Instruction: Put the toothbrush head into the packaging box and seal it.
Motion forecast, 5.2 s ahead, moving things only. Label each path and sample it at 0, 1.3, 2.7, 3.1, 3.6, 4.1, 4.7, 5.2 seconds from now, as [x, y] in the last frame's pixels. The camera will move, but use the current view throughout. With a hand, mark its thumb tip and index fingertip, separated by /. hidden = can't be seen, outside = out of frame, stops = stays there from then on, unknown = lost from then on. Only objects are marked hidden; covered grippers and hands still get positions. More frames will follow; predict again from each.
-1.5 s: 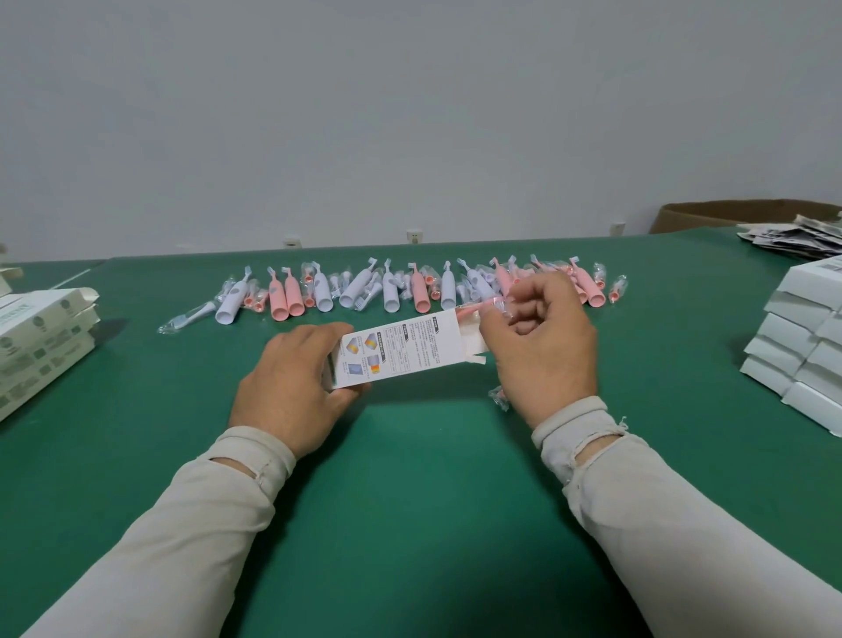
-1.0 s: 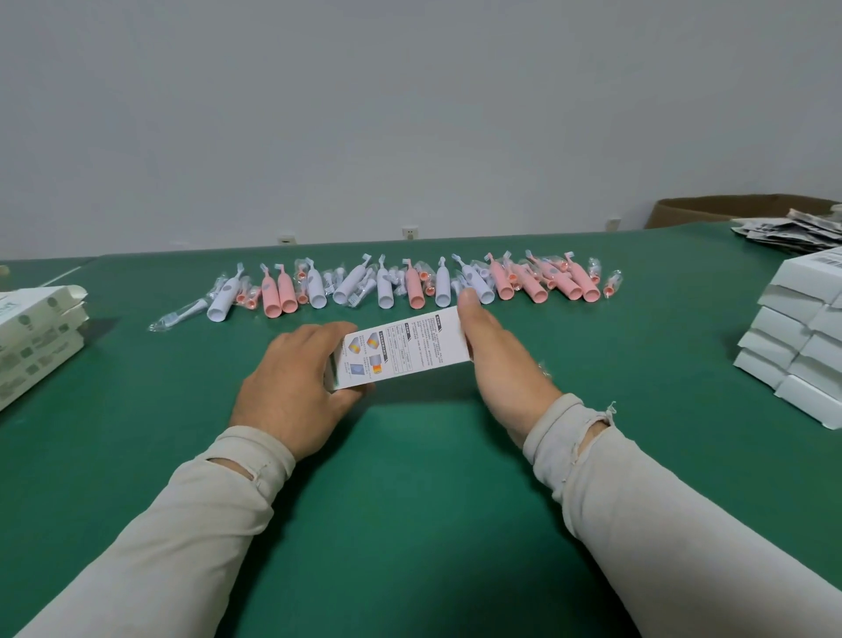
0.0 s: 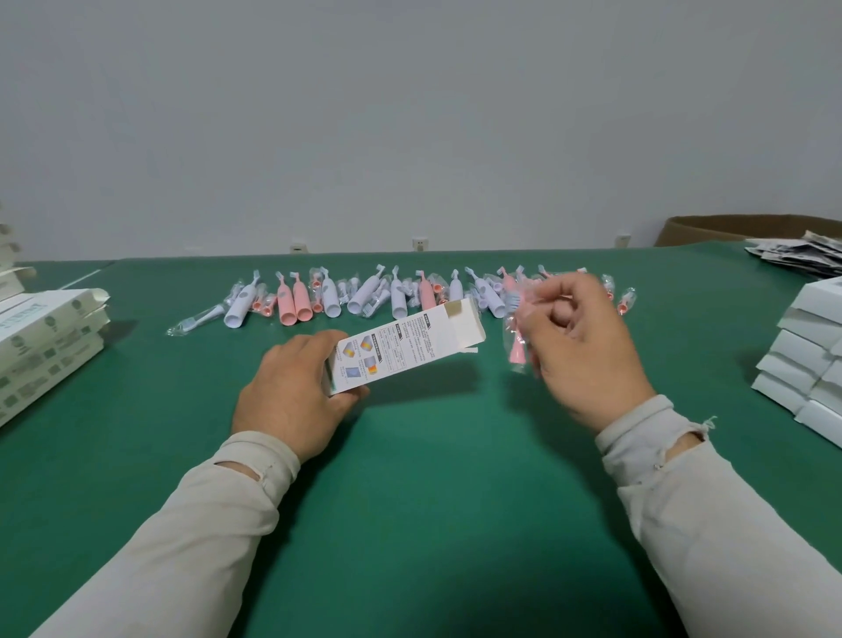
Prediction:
white toothbrush box: [399, 346] [408, 358] [407, 351] [407, 348] [473, 330] [545, 357] outside outside
left hand: [361, 383]/[351, 339] [377, 394]/[370, 347] [374, 387]/[364, 340] [379, 386]/[365, 332] [441, 385]/[425, 360] [443, 391]/[454, 363] [436, 400]/[448, 390] [436, 404]/[450, 398]
right hand: [521, 305]/[529, 294] [486, 349]/[468, 313] [476, 333]/[478, 333] [471, 330]/[465, 341] [443, 360]/[490, 328] [453, 389]/[448, 367] outside [800, 299]/[828, 263]

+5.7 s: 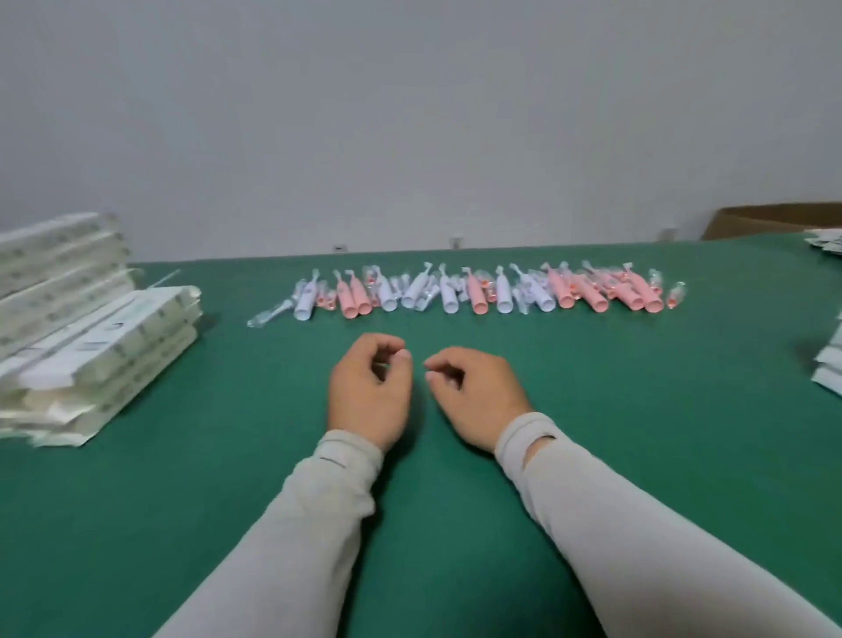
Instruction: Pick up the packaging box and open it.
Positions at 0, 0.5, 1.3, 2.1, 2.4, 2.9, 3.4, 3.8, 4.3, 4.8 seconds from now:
white toothbrush box: [116, 335] [142, 314] [404, 238] [386, 340] [383, 332] [379, 341] [380, 341] [407, 329] [400, 324] [466, 338]
left hand: [402, 353]/[406, 349] [182, 328]/[134, 296] [362, 288]/[377, 286] [362, 294]/[399, 312] [355, 297]/[400, 316] [358, 299]/[420, 327] [363, 295]/[399, 315] [387, 294]/[431, 323] [377, 287]/[428, 317] [438, 377]/[421, 329]
right hand: [429, 373]/[423, 369] [437, 387]/[434, 387] [465, 324]/[455, 336] [447, 342]/[457, 354] [430, 376]/[446, 375] [421, 393]/[422, 371] [435, 364]/[429, 357] [440, 368]/[464, 357] [443, 373]/[450, 362] [529, 297]/[527, 297]

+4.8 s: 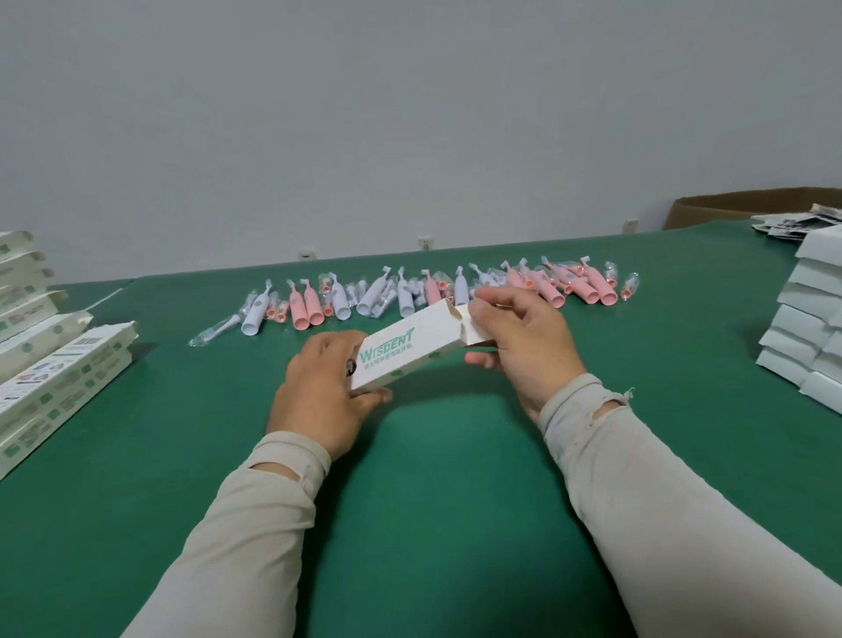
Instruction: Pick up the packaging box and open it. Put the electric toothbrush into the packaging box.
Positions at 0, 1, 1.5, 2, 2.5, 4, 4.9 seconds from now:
white toothbrush box: [401, 347] [401, 342] [394, 340] [408, 351] [400, 333] [360, 314] [387, 345]
pink electric toothbrush: [599, 283] [599, 283] [599, 283] [599, 283] [595, 281] [468, 327] [546, 299]
left hand: [387, 388]/[368, 338] [388, 376]/[370, 334] [370, 374]/[351, 321] [397, 388]/[375, 341] [391, 356]/[356, 329] [362, 355]/[323, 325] [371, 381]/[350, 341]
right hand: [473, 299]/[471, 299] [467, 302]/[450, 286] [465, 333]/[446, 300] [477, 350]/[466, 311] [599, 276]/[598, 257] [478, 346]/[508, 377] [496, 332]/[502, 302]

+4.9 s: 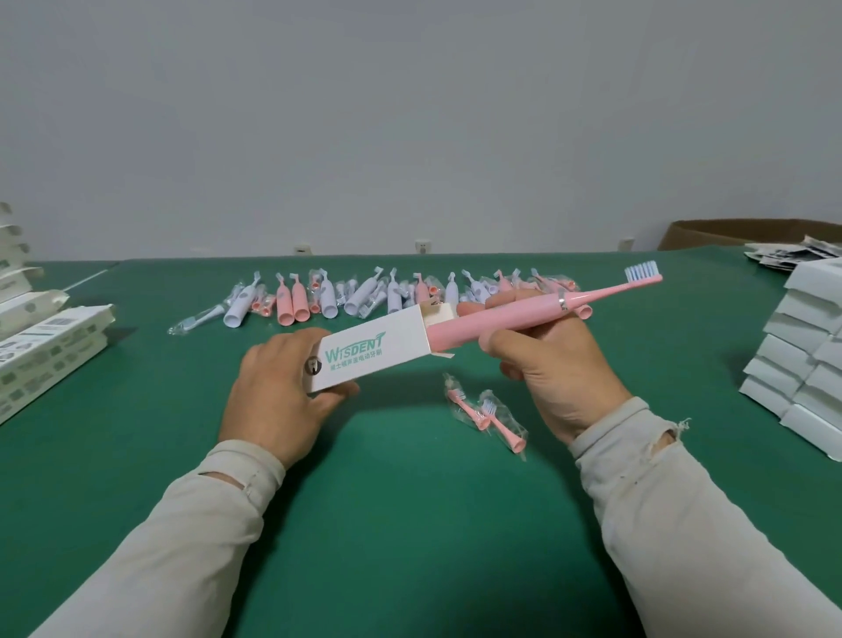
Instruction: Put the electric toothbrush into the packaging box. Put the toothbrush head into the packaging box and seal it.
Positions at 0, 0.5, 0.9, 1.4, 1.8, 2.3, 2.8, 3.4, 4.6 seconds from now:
white toothbrush box: [370, 347] [367, 351] [368, 347] [366, 349] [365, 348] [384, 360] [384, 360] [380, 356] [389, 359]
pink electric toothbrush: [533, 312] [465, 336] hidden hidden hidden hidden hidden hidden hidden
wrapped pink brush head: [466, 404] [466, 404] [466, 404] [466, 404] [468, 338] [469, 328] hidden hidden hidden
left hand: [350, 383]/[331, 341] [346, 383]/[330, 342] [349, 380]/[327, 339] [344, 382]/[320, 351] [346, 382]/[320, 350] [360, 391]/[341, 353] [361, 394]/[341, 356] [357, 390]/[334, 357] [368, 391]/[349, 350]
right hand: [480, 342]/[487, 312] [475, 324]/[478, 316] [463, 334]/[458, 315] [478, 362]/[480, 373] [464, 338]/[482, 368] [482, 320]/[501, 304] [490, 292]/[437, 319] [495, 390]/[485, 393] [434, 330]/[420, 357]

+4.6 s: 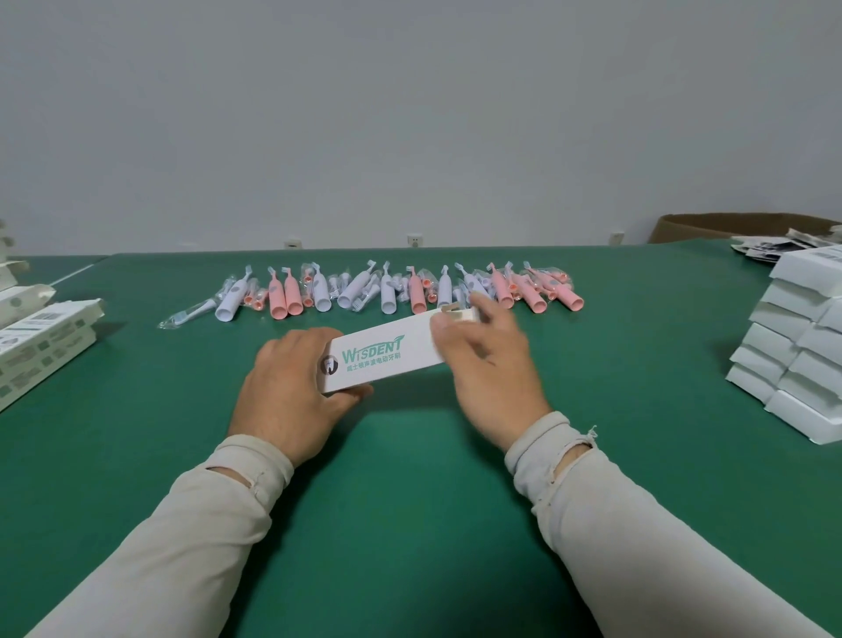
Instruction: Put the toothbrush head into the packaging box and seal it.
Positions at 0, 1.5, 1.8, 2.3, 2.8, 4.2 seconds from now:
white toothbrush box: [384, 350] [378, 346] [379, 347] [388, 338] [461, 320] outside
left hand: [363, 383]/[344, 342] [360, 380]/[335, 344] [361, 381]/[337, 343] [367, 380]/[334, 323] [430, 401]/[415, 339] [417, 397]/[417, 387]
right hand: [429, 320]/[414, 348] [438, 325]/[448, 307] [445, 326]/[448, 327] [435, 337]/[445, 320] [440, 332]/[430, 336] outside

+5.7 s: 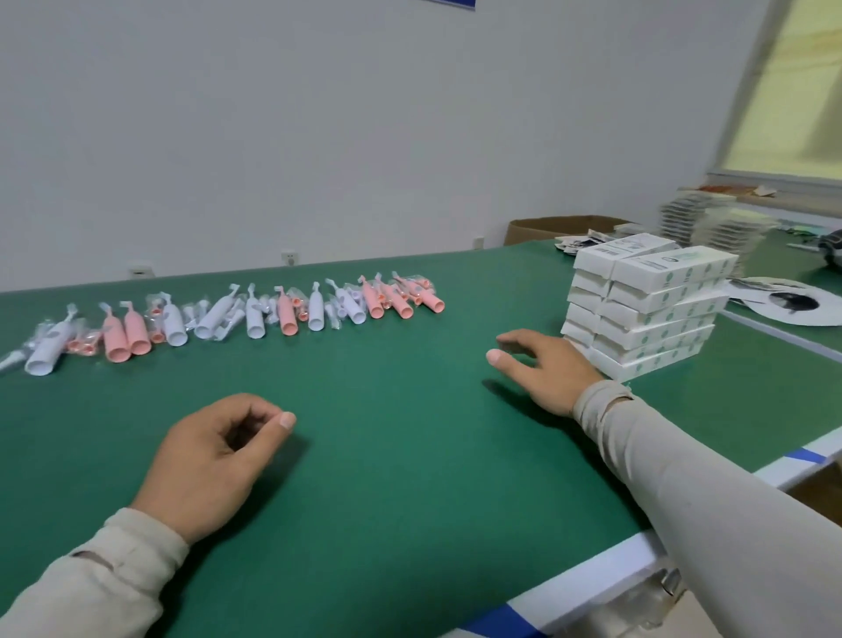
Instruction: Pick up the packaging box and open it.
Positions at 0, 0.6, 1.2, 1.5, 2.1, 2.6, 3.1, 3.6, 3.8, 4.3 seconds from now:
white toothbrush box: outside outside outside outside [242, 324] [190, 336] [155, 377] [150, 379] [163, 375] [149, 394]
left hand: [293, 419]/[284, 434] [67, 434]/[68, 404] outside outside [210, 334]/[244, 344] [172, 328]/[214, 331] [155, 353]/[179, 359] [146, 335]/[150, 336] [161, 336]/[168, 342] [137, 349]/[182, 373]
right hand: [488, 354]/[495, 341] [209, 426]/[225, 449] [213, 423]/[221, 444] [216, 419]/[223, 438] [259, 375]/[241, 377] [231, 379]/[225, 394] [231, 387]/[231, 390] [179, 438]/[207, 414] [194, 421]/[222, 408] [192, 466]/[187, 426]

